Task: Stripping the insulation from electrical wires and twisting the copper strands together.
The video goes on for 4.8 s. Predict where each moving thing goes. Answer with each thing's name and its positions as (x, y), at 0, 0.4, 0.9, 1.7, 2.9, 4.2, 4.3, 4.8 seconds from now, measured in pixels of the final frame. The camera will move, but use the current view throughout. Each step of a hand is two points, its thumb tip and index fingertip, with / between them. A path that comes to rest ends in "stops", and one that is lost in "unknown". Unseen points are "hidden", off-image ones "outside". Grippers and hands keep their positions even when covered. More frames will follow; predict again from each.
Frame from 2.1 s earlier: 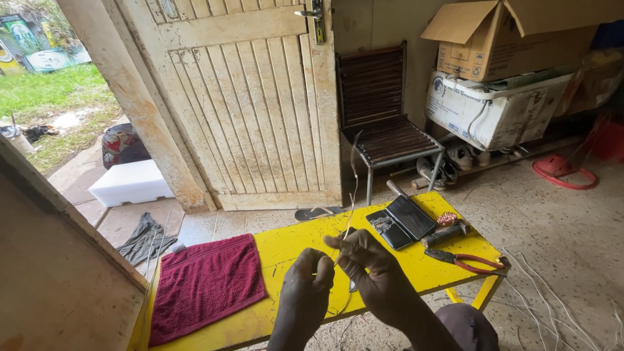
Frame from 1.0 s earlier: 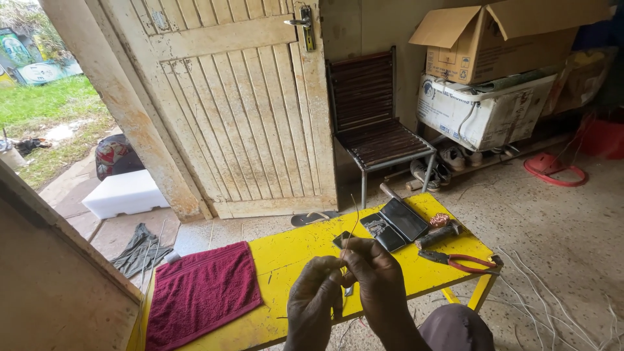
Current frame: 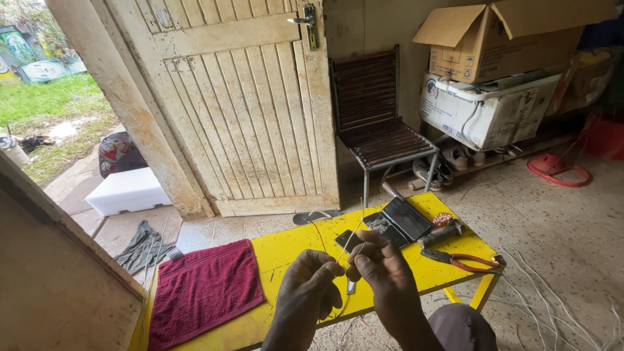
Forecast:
twisted copper wire: (340, 257) (350, 256) (352, 263) (349, 260) (355, 264) (357, 272) stops
left hand: (336, 264)/(336, 270) (346, 276)/(344, 275) (338, 281)/(354, 272) (340, 267)/(348, 256) (349, 268)/(350, 273) (354, 280)/(350, 283) (354, 281)/(354, 285) (355, 277)/(345, 290)
right hand: (361, 260)/(357, 239) (355, 252)/(391, 214) (352, 254)/(359, 257) (362, 251)/(350, 236) (345, 259)/(348, 223) (361, 257)/(356, 247) (364, 257)/(357, 264) (370, 258)/(361, 273)

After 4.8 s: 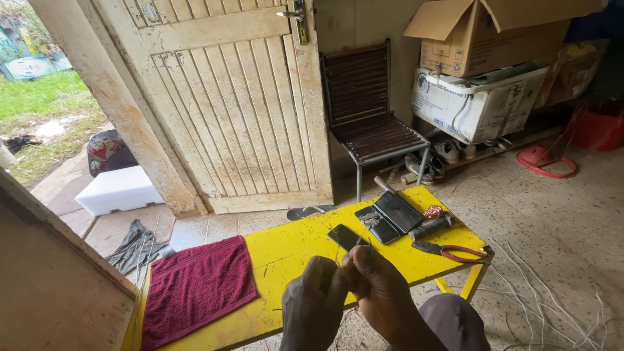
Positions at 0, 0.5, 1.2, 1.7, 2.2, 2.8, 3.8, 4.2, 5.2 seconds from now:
twisted copper wire: (346, 265) (346, 258) (341, 265) (346, 264) (345, 269) (355, 269) (359, 273) (359, 268) (351, 281)
left hand: (346, 268)/(337, 281) (342, 264)/(342, 265) (340, 268)/(336, 249) (336, 272)/(339, 249) (335, 267)/(345, 251) (346, 278)/(355, 265) (350, 276)/(348, 281) (347, 272)/(346, 276) (339, 275)/(339, 284)
right hand: (361, 249)/(352, 264) (353, 262)/(341, 247) (344, 254)/(360, 215) (355, 253)/(347, 230) (346, 268)/(354, 265) (345, 266)/(358, 274) (382, 241)/(381, 245) (367, 261)/(353, 249) (356, 280)/(350, 278)

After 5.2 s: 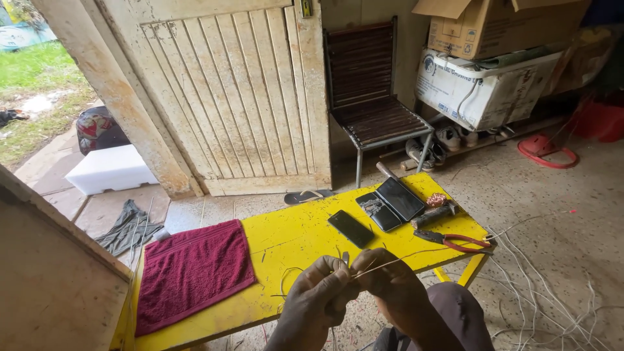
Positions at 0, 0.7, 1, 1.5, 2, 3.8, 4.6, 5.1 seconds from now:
twisted copper wire: (357, 275) (362, 272) (360, 276) (362, 274) (374, 281) hidden (358, 246) (361, 254)
left hand: (344, 268)/(344, 277) (350, 268)/(347, 274) (350, 270)/(345, 278) (353, 272)/(346, 276) (365, 276)/(368, 279) unknown
right hand: (362, 274)/(355, 271) (370, 284)/(372, 281) (366, 289)/(371, 281) (369, 292)/(362, 291) (375, 287)/(380, 287) unknown

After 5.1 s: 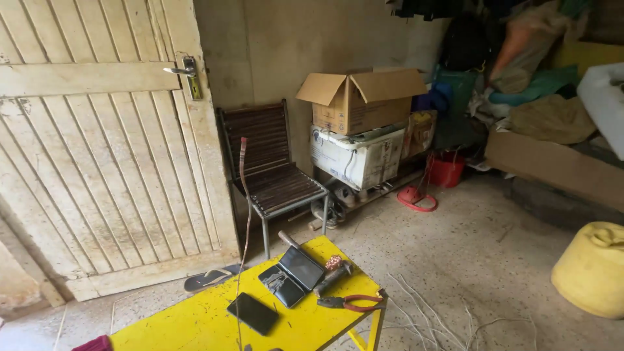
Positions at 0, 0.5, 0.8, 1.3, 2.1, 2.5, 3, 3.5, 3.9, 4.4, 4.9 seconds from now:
twisted copper wire: outside outside outside outside outside outside outside (278, 325) (260, 345) outside outside

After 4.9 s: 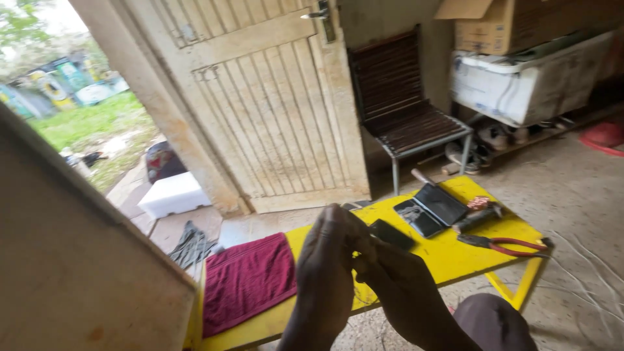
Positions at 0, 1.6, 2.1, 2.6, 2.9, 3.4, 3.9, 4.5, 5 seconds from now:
twisted copper wire: (355, 255) hidden hidden (399, 273) (427, 306) (476, 186) (466, 250) (416, 281) (440, 330)

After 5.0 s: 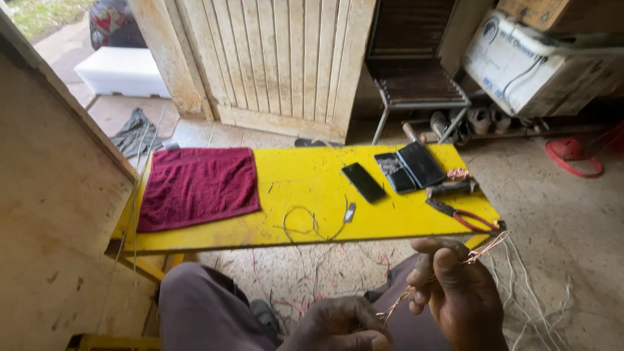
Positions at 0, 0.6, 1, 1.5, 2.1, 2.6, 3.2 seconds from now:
twisted copper wire: (414, 290) (402, 316) (397, 327) (411, 346) (406, 337) outside (412, 329)
left hand: (383, 339)/(375, 336) (369, 342)/(377, 328) (360, 343)/(374, 346) outside (372, 348)/(372, 333) outside outside/(386, 322)
right hand: (443, 254)/(413, 248) (429, 295)/(407, 283) (428, 305)/(403, 295) (418, 330)/(385, 325) (421, 322)/(401, 299) (425, 326)/(405, 310) (447, 307)/(436, 298)

